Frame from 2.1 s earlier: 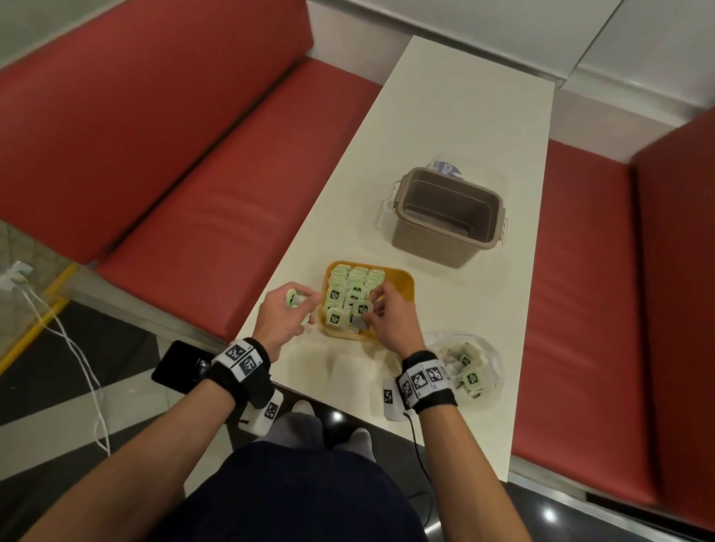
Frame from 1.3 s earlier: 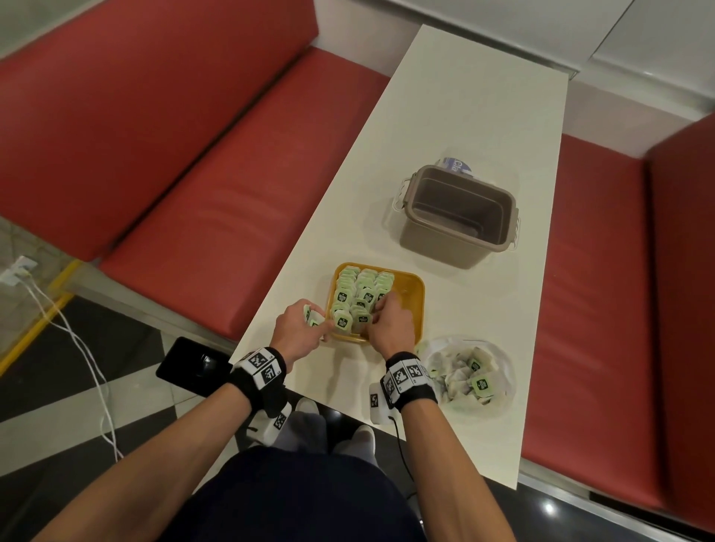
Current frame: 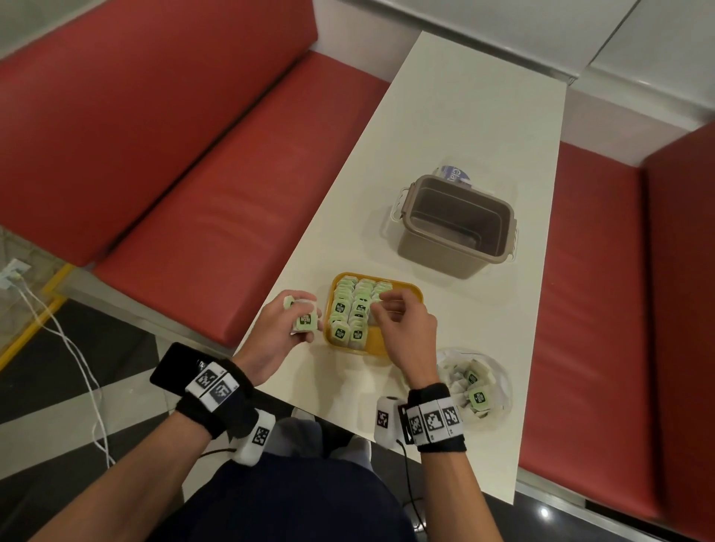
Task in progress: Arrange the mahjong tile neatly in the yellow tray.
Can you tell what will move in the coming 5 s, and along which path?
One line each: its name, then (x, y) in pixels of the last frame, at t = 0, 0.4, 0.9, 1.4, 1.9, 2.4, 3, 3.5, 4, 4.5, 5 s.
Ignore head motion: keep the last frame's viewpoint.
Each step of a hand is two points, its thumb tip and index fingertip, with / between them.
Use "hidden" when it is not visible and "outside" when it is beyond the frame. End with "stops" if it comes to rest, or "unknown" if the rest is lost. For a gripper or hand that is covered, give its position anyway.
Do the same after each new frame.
bunch of green and white mahjong tiles: (303, 318) (315, 299) (312, 309) (329, 319) (332, 319) (310, 319) (307, 323) (315, 319) (304, 301) (320, 299) (322, 303)
green and white mahjong tile: hidden (339, 302) (366, 293) (358, 312) (357, 305) (384, 313) (379, 317) stops
green and white mahjong tile: hidden hidden hidden hidden hidden hidden hidden (318, 310) (337, 288) (361, 288) (405, 286)
left hand: (310, 307)/(315, 303) (333, 303)/(334, 279) (333, 296)/(335, 299) (360, 324)/(356, 322) (364, 322)/(363, 315) (332, 318)/(332, 315) (322, 325)/(326, 312) (328, 321)/(330, 304) (332, 300)/(328, 295) (351, 302)/(352, 294) (347, 302)/(345, 302)
right hand: (375, 303)/(382, 298) (346, 295)/(356, 300) (375, 291)/(374, 287) (354, 307)/(356, 300) (368, 301)/(371, 299) (401, 309)/(398, 304) (379, 329)/(394, 312) (379, 308)/(391, 304) (350, 301)/(355, 306) (371, 287)/(374, 289) (403, 288)/(416, 278)

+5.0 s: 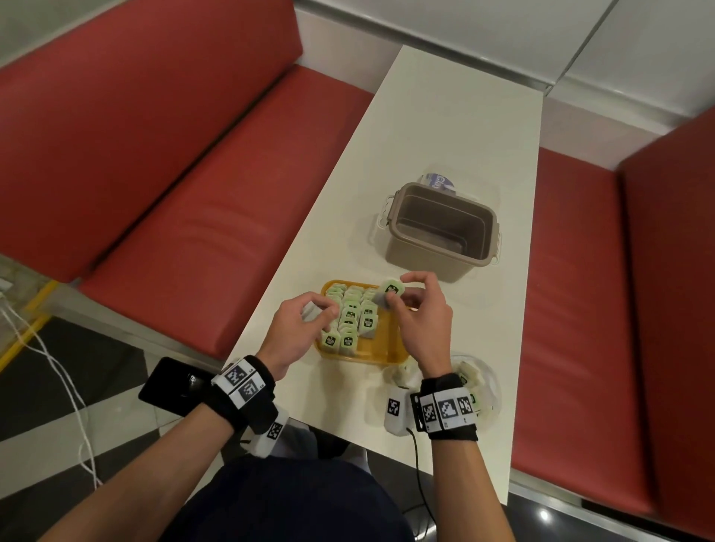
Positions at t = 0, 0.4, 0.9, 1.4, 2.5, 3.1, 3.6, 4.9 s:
bunch of green and white mahjong tiles: (311, 311) (290, 325) (302, 331) (302, 330) (307, 310) (297, 309) (307, 308) (299, 332)
green and white mahjong tile: (391, 291) (370, 328) (368, 328) (367, 320) hidden (366, 324) (366, 324) hidden
green and white mahjong tile: hidden hidden hidden hidden (325, 313) (341, 300) (359, 294) (368, 328)
left hand: (335, 308)/(333, 309) (310, 323)/(305, 321) (322, 332)/(315, 321) (322, 334)/(317, 319) (322, 304)/(318, 307) (318, 291)/(328, 293) (342, 305)/(342, 291) (318, 328)/(316, 322)
right hand: (390, 293)/(402, 282) (372, 334)/(378, 318) (362, 340)/(385, 322) (363, 328)/(380, 317) (337, 306)/(340, 309) (362, 302)/(356, 295) (363, 299)/(366, 287) (363, 343)/(383, 325)

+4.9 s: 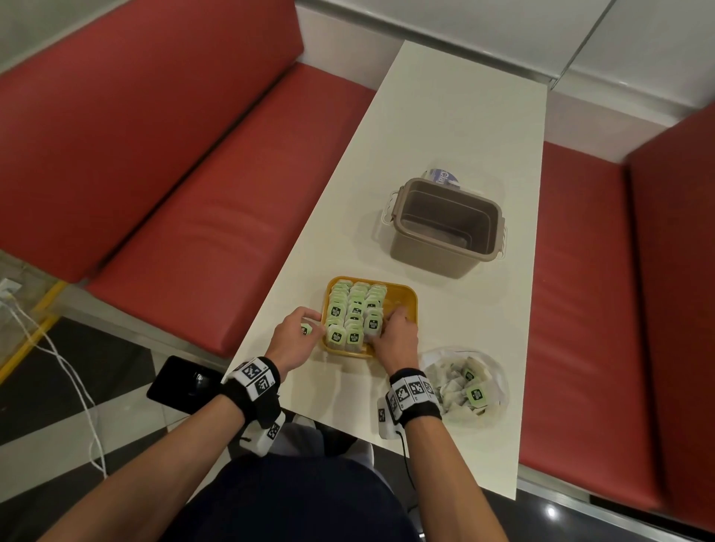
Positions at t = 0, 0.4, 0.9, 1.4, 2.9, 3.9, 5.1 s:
bunch of green and white mahjong tiles: (305, 329) (301, 328) (328, 313) (351, 306) (372, 326) stops
left hand: (324, 325)/(321, 319) (324, 323)/(318, 316) (328, 317)/(328, 288) (344, 319)/(344, 300) (329, 331)/(324, 313) (455, 402)/(451, 394) (453, 432)/(449, 423)
right hand: (369, 339)/(389, 321) (372, 329)/(387, 313) (348, 301)/(351, 303) (354, 307)/(357, 303) (378, 342)/(394, 317) (464, 394)/(456, 378) (465, 386)/(457, 375)

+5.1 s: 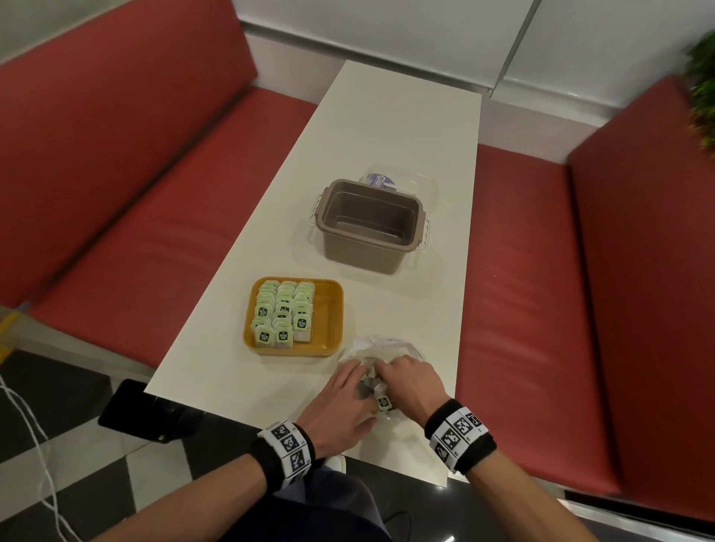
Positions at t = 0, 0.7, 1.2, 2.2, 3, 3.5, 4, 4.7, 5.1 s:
green and white mahjong tile: hidden (374, 376) (395, 357) (320, 343) (276, 321) (294, 310) (300, 329) stops
bunch of green and white mahjong tiles: hidden hidden hidden (303, 367) (245, 346) (258, 334) (222, 340) stops
left hand: (374, 420)/(373, 413) (375, 404)/(371, 400) (349, 343)/(352, 333) (323, 346)/(327, 331) (272, 336)/(275, 320) (283, 326)/(282, 323) (243, 327)/(237, 333) (249, 336)/(240, 335) (250, 333)/(239, 333)
right hand: (388, 374)/(383, 365) (384, 372)/(387, 361) (403, 362)/(411, 357) (337, 347)/(341, 347) (281, 318)/(285, 317) (300, 310)/(303, 305) (310, 328)/(305, 324) (309, 332)/(324, 303) (314, 332)/(321, 310)

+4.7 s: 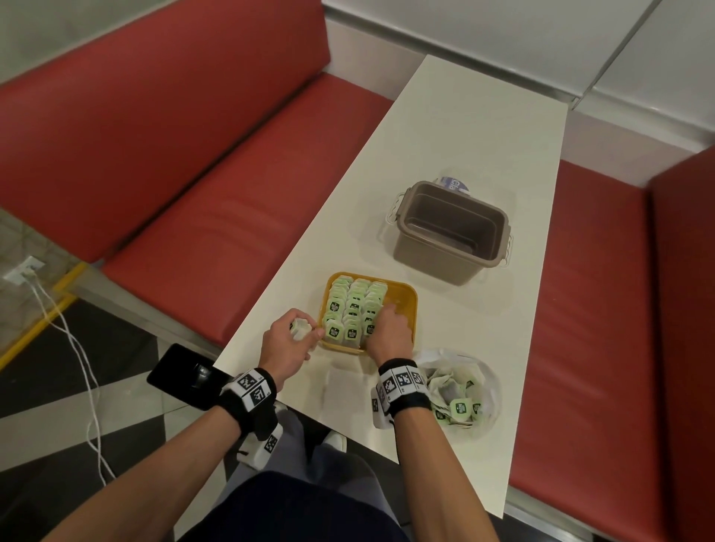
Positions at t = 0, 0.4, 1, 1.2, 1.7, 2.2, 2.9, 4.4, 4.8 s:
bunch of green and white mahjong tiles: (301, 329) (300, 326) (314, 325) (318, 313) (318, 305) (340, 323) (308, 329) (327, 325) (326, 323)
green and white mahjong tile: hidden hidden hidden (331, 325) (362, 297) (367, 299) (379, 324) hidden hidden
green and white mahjong tile: hidden hidden hidden hidden hidden hidden hidden (347, 325) (360, 309)
left hand: (322, 330)/(314, 328) (324, 328)/(314, 326) (316, 312)/(326, 300) (327, 307)/(331, 288) (343, 307)/(333, 287) (365, 316)/(363, 309) (330, 320)/(325, 316) (340, 316)/(340, 304) (349, 317)/(340, 308)
right hand: (376, 334)/(393, 307) (380, 334)/(389, 313) (364, 296)/(377, 301) (363, 295)/(374, 306) (367, 300)/(371, 297) (373, 292)/(369, 288) (388, 324)/(389, 319) (369, 303)/(375, 313) (365, 309)/(372, 315)

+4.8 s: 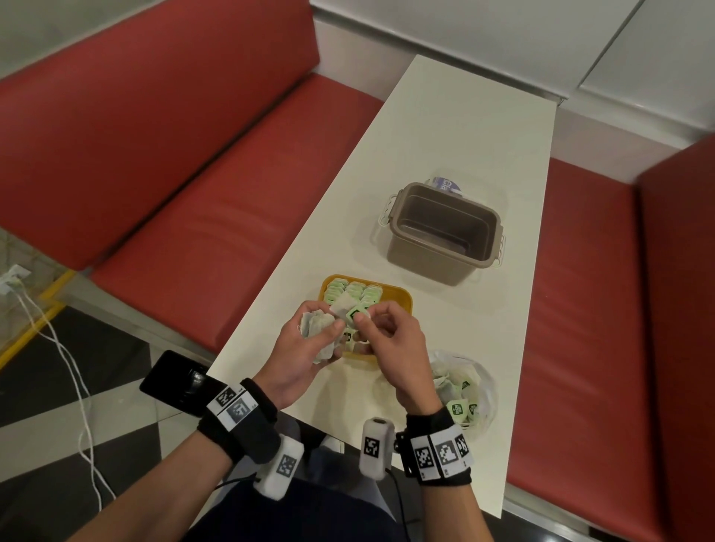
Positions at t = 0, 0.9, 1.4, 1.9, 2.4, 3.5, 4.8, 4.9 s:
bunch of green and white mahjong tiles: (320, 330) (318, 333) (293, 339) (297, 338) (300, 337) (321, 332) (322, 345) (321, 345)
green and white mahjong tile: (354, 314) (375, 310) (365, 341) stops
green and white mahjong tile: hidden hidden hidden hidden hidden (349, 335) (389, 298) (387, 299)
left hand: (343, 323)/(334, 313) (342, 325)/(336, 326) (318, 332)/(305, 335) (318, 334)/(308, 333) (301, 323)/(311, 314) (343, 318)/(346, 309) (342, 341)/(339, 342) (343, 341)/(340, 342)
right hand: (359, 314)/(366, 320) (381, 317)/(392, 305) (381, 342)/(386, 325) (370, 346)/(386, 320) (361, 317)/(380, 315) (349, 348)/(357, 335) (402, 287)/(393, 292) (403, 288)/(393, 293)

